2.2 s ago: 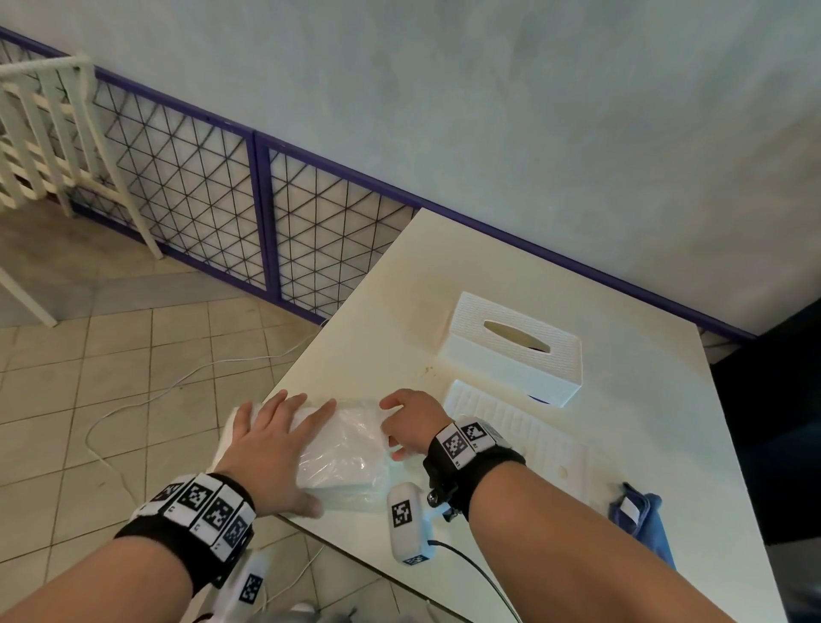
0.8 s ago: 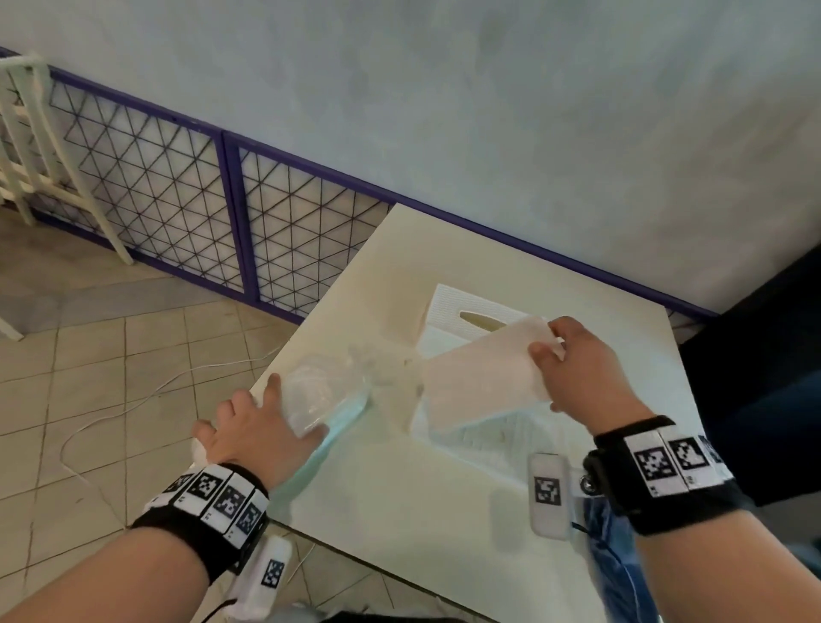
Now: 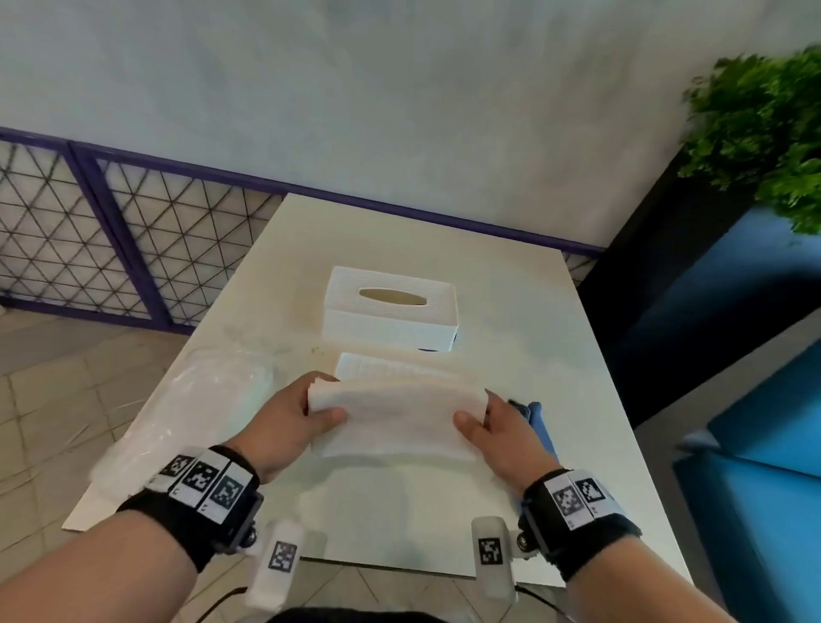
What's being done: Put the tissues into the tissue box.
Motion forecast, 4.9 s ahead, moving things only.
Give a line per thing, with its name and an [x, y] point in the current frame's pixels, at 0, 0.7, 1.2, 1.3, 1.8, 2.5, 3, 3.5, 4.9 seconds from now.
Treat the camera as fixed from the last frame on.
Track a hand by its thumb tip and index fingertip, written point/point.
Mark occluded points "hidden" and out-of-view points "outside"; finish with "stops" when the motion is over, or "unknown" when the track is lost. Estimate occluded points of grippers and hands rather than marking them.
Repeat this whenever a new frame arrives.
clear plastic bag: [186, 411] [186, 411] [186, 411] [186, 411] [214, 404] [221, 424] [220, 427] [217, 422] [174, 443]
stack of white tissues: [398, 416] [412, 385] [409, 376] [396, 399] stops
stack of white tissues: hidden hidden hidden hidden hidden [234, 409] [232, 413] [243, 397] [406, 406]
left hand: [350, 411]/[341, 389] [355, 380]/[340, 360] [349, 379]/[340, 353] [337, 366]/[329, 337] [237, 428]/[159, 361] [226, 470]/[199, 377] [226, 474]/[202, 383] [225, 480]/[181, 380] [363, 416]/[355, 382]
right hand: [453, 412]/[452, 404] [462, 397]/[473, 380] [460, 383]/[476, 369] [461, 373]/[473, 358] [369, 423]/[377, 380] [254, 374]/[266, 350] [252, 386]/[265, 387] [246, 368]/[277, 357] [449, 435]/[457, 390]

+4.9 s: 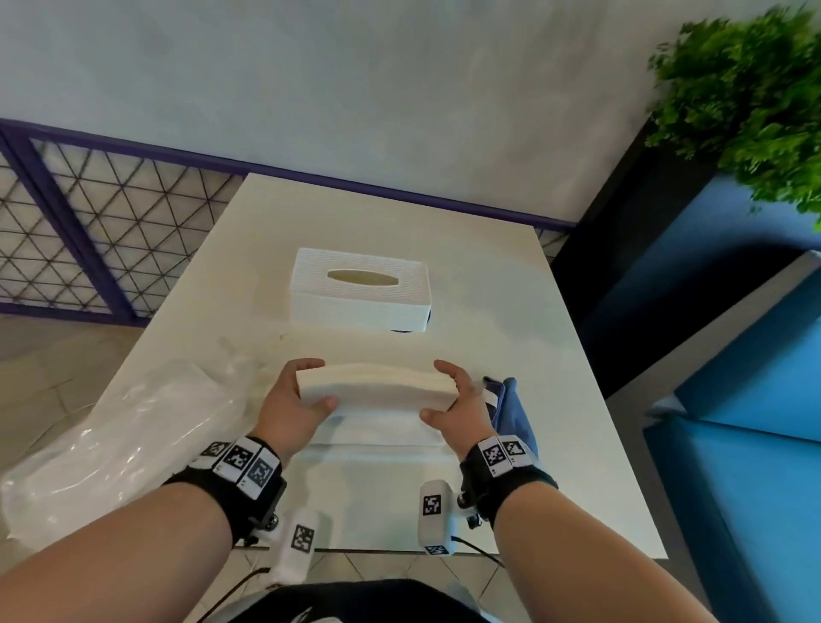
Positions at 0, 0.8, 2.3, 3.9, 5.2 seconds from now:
clear plastic bag: [128, 443] [128, 443] [96, 446] [160, 403] [160, 403]
stack of white tissues: [377, 388] [377, 400] [377, 412] [377, 412] hidden
stack of white tissues: [122, 447] [122, 447] [122, 420] [385, 380] [370, 382]
left hand: [334, 401]/[324, 366] [336, 396]/[303, 370] [167, 452]/[112, 401] [334, 384]/[327, 362] unknown
right hand: [424, 415]/[430, 369] [424, 397]/[449, 368] [190, 403]/[201, 403] [434, 385]/[445, 368] unknown

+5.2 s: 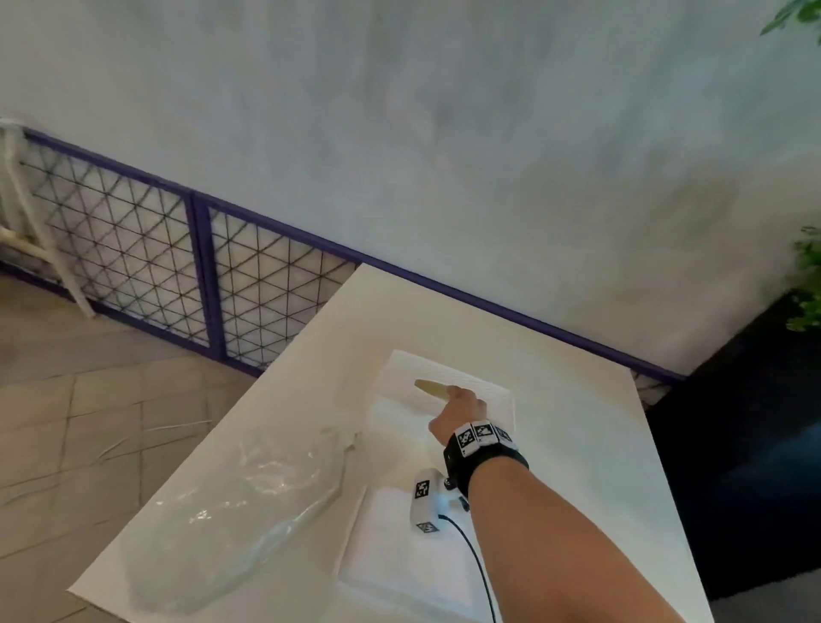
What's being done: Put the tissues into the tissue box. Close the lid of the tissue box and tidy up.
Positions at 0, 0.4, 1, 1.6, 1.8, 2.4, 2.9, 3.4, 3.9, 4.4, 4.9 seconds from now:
stack of white tissues: [410, 550] [410, 550] [410, 550] [410, 550] [410, 550] [410, 550] [410, 550] [410, 550] [410, 550] [442, 538] [459, 534]

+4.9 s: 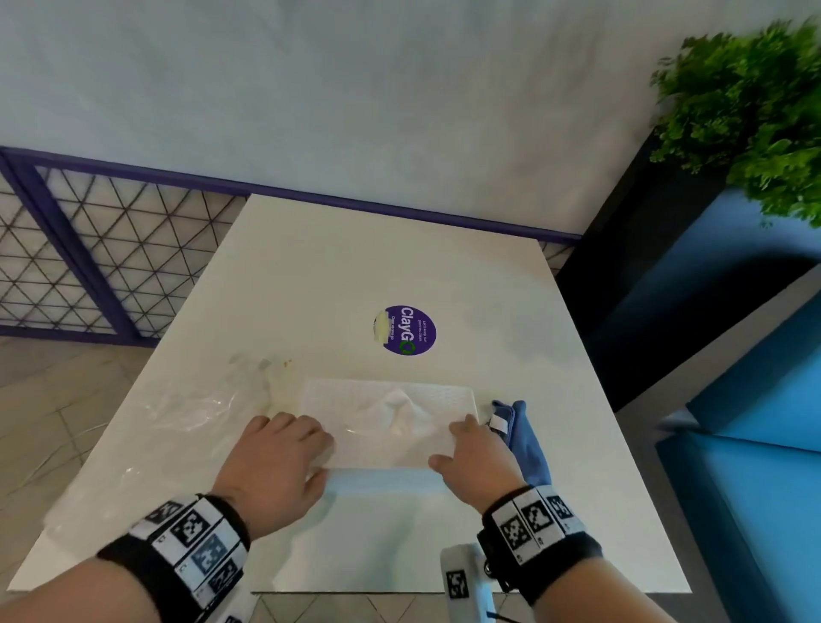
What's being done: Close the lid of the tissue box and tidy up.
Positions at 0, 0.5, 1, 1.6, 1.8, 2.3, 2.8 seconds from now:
clear plastic bag: [167, 434] [167, 434] [167, 434] [155, 466] [208, 419] [378, 418] [420, 425]
white slotted tissue box lid: [389, 432] [395, 360] stops
stack of white tissues: [395, 412] [399, 339] stops
left hand: [325, 482]/[322, 465] [326, 377]/[347, 358] [248, 376]/[242, 341] [151, 434]/[141, 433] [194, 394]/[185, 389] [340, 381]/[341, 378] [358, 395]/[367, 391]
right hand: [434, 449]/[453, 423] [434, 372]/[454, 355] [350, 382]/[340, 374] [217, 436]/[220, 418] [266, 379]/[270, 375] [416, 387]/[409, 380] [490, 384]/[459, 386]

